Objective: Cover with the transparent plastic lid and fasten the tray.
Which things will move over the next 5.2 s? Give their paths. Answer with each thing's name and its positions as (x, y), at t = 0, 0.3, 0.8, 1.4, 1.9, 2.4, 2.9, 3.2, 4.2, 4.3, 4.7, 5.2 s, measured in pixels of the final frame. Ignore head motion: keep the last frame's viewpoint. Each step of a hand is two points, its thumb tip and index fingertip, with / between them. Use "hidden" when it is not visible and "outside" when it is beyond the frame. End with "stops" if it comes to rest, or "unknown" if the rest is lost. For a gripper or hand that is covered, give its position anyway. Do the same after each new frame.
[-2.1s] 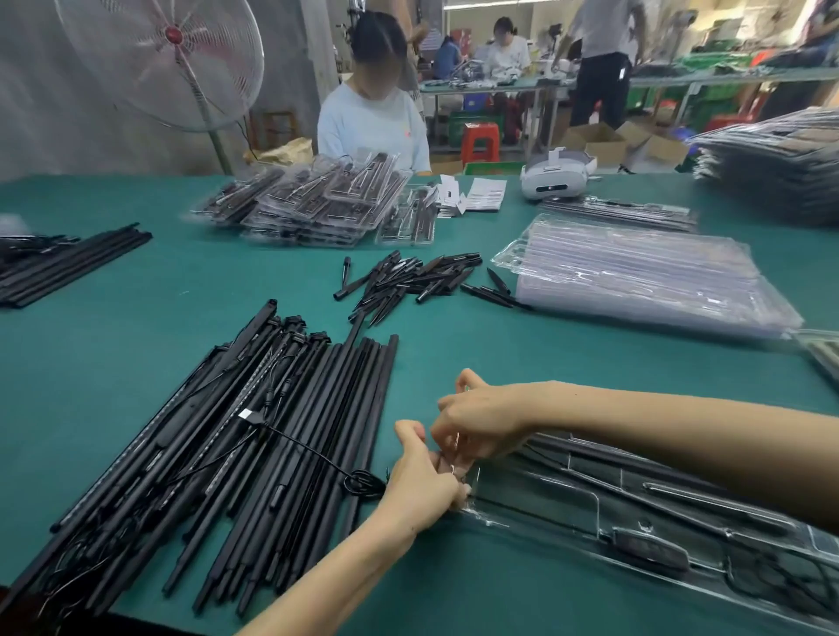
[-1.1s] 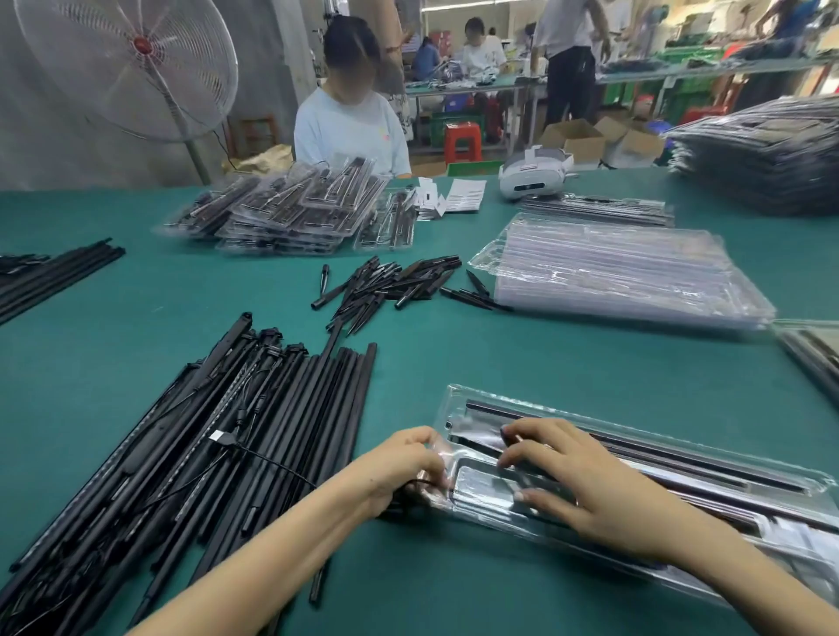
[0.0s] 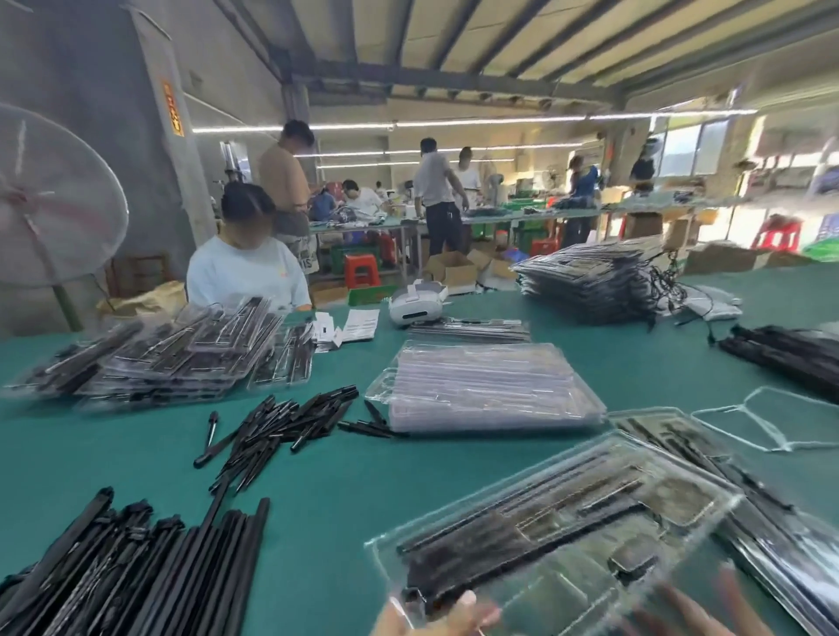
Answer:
clear plastic tray filled with black parts: hidden hidden hidden (537, 625) (525, 625) (520, 629) (514, 635) (508, 632) stops

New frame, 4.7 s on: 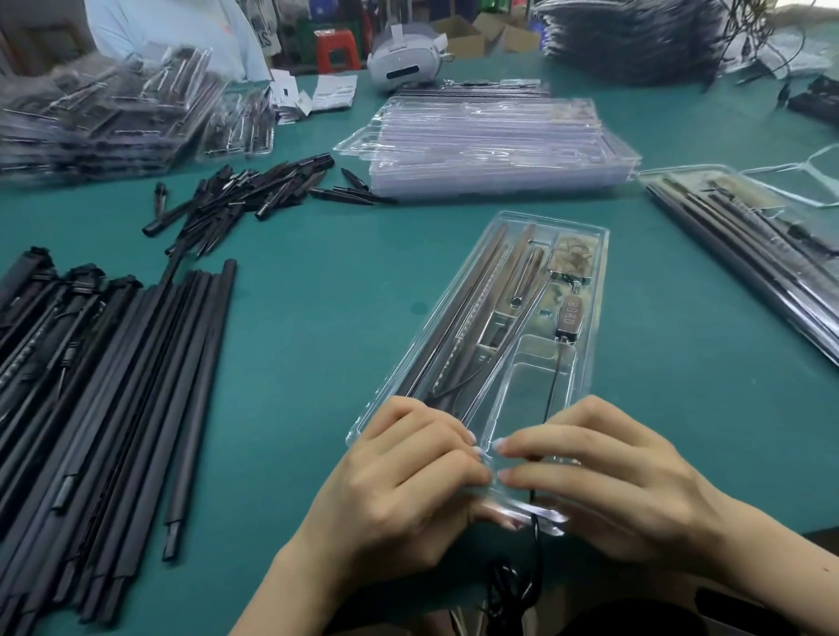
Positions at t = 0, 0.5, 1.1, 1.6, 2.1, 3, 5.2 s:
left hand: (491, 468)/(475, 465) (498, 465)/(476, 467) (504, 467)/(495, 474) (494, 558)/(444, 519) (509, 468)/(439, 438) (492, 492)/(444, 438) (501, 498)/(431, 418)
right hand: (529, 466)/(502, 444) (524, 457)/(490, 451) (528, 492)/(495, 499) (497, 545)/(517, 516) (489, 494)/(478, 479) (511, 517)/(485, 505) (497, 494)/(486, 438)

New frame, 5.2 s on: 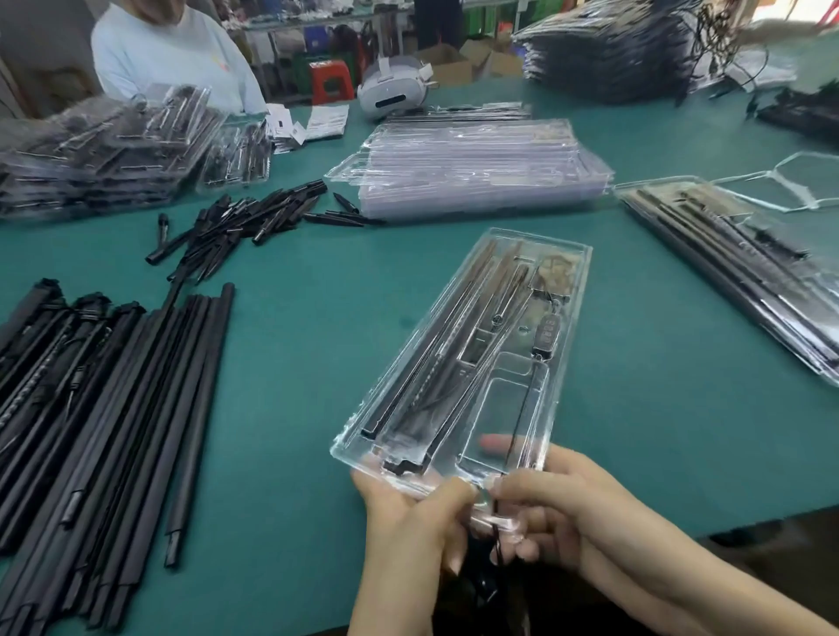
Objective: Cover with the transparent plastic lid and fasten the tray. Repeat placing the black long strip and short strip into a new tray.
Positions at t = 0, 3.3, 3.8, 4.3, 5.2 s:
clear plastic tray filled with black parts: (485, 361) (634, 128) stops
open clear plastic clamshell tray: (465, 153) hidden hidden hidden (429, 314)
long black rod: (202, 417) (202, 417) (202, 417) (286, 359) (409, 274)

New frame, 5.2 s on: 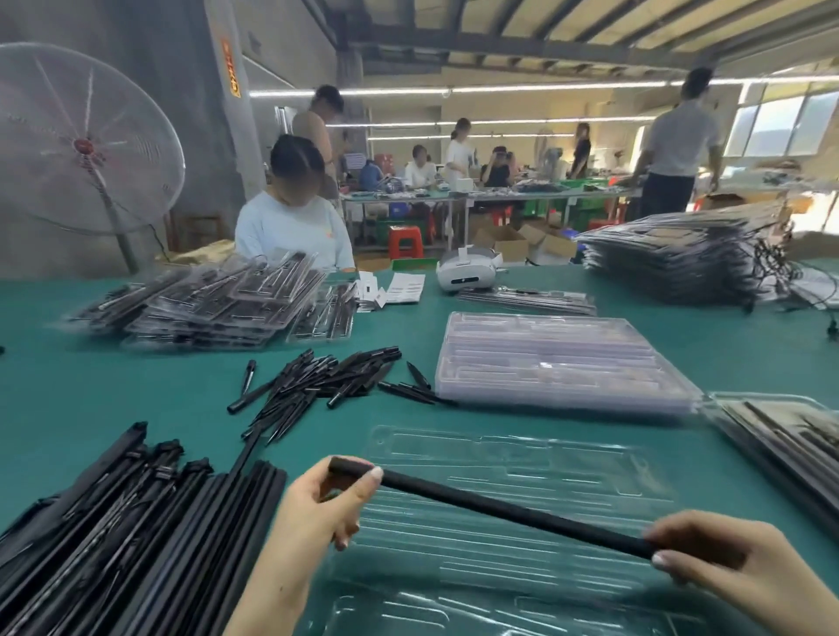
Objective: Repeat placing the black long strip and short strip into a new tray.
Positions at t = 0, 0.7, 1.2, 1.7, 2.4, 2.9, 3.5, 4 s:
long black rod: (498, 509) (512, 548) (507, 546) (496, 544) stops
short black pointed stake: hidden hidden hidden hidden (318, 416) (337, 425) (636, 631) (617, 633)
left hand: (378, 474)/(372, 477) (380, 531)/(395, 522) (385, 513)/(392, 500) (328, 438)/(330, 427) (312, 422)/(295, 416) (310, 431)/(318, 419) (554, 600)/(587, 608) outside
right hand: (663, 592)/(642, 556) (665, 586)/(665, 574) (638, 592)/(643, 604) (642, 585)/(638, 590) (631, 565)/(645, 586) (635, 561)/(645, 583) (642, 558)/(635, 570) (641, 562)/(631, 573)

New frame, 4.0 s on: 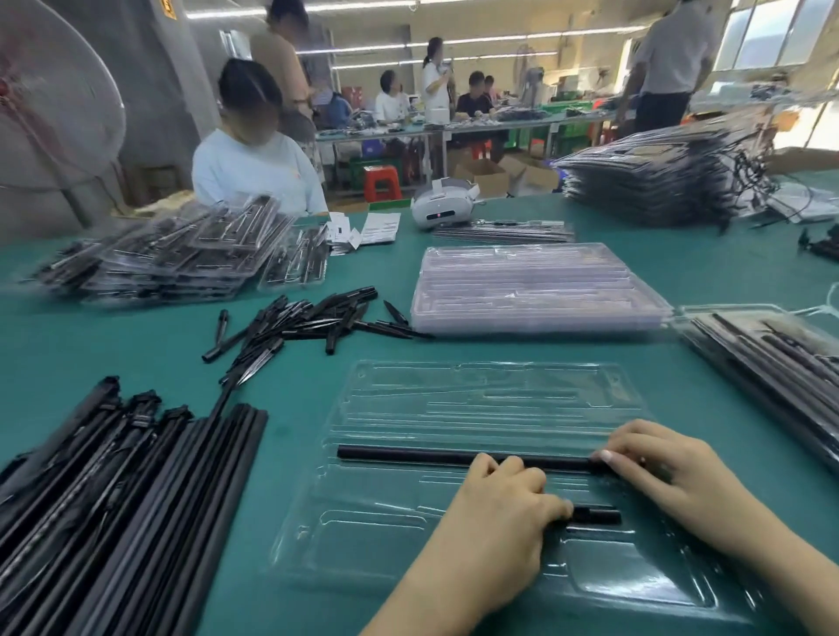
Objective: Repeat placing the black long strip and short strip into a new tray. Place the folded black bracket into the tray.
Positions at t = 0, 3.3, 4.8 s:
long black rod: (472, 459) (505, 457) (505, 457)
left hand: (548, 557)/(582, 540) (118, 367)/(157, 391) (32, 612)/(84, 579)
right hand: (606, 461)/(596, 472) outside unknown

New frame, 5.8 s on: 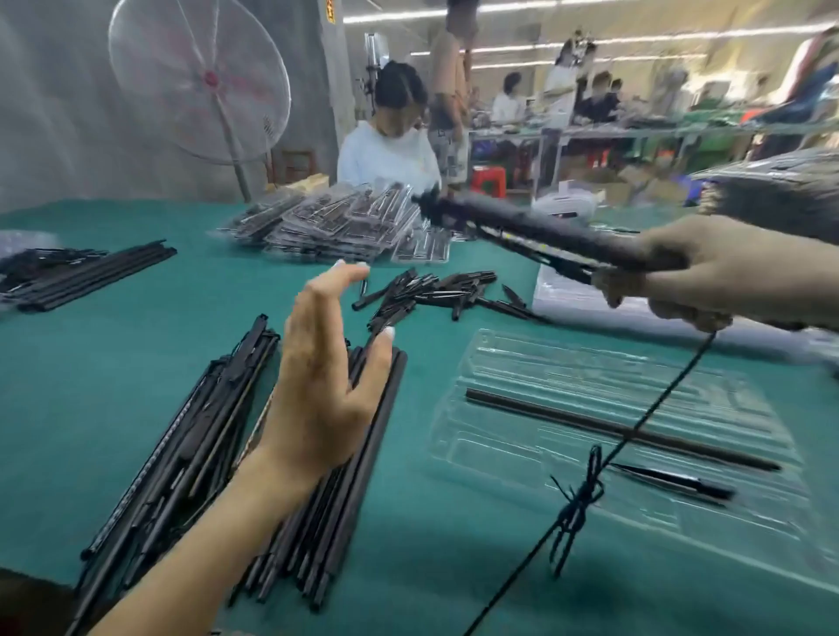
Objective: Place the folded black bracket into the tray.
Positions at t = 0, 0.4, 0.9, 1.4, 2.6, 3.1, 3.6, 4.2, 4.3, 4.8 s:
folded black bracket with cable: (557, 239) (630, 183) (585, 275) (590, 232) (605, 344) (556, 341) (607, 356) (565, 397) (559, 401) (535, 428)
left hand: (385, 327)/(366, 270) (630, 416)/(621, 395) (646, 455)/(642, 506) (569, 430)/(563, 441) (582, 296)/(590, 315) (498, 314)/(524, 354) (483, 451)/(496, 504) outside outside outside
right hand: (608, 280)/(614, 303) (667, 238)/(676, 249) (635, 309)/(648, 319) (616, 302)/(637, 334) (606, 475)/(554, 456) unknown

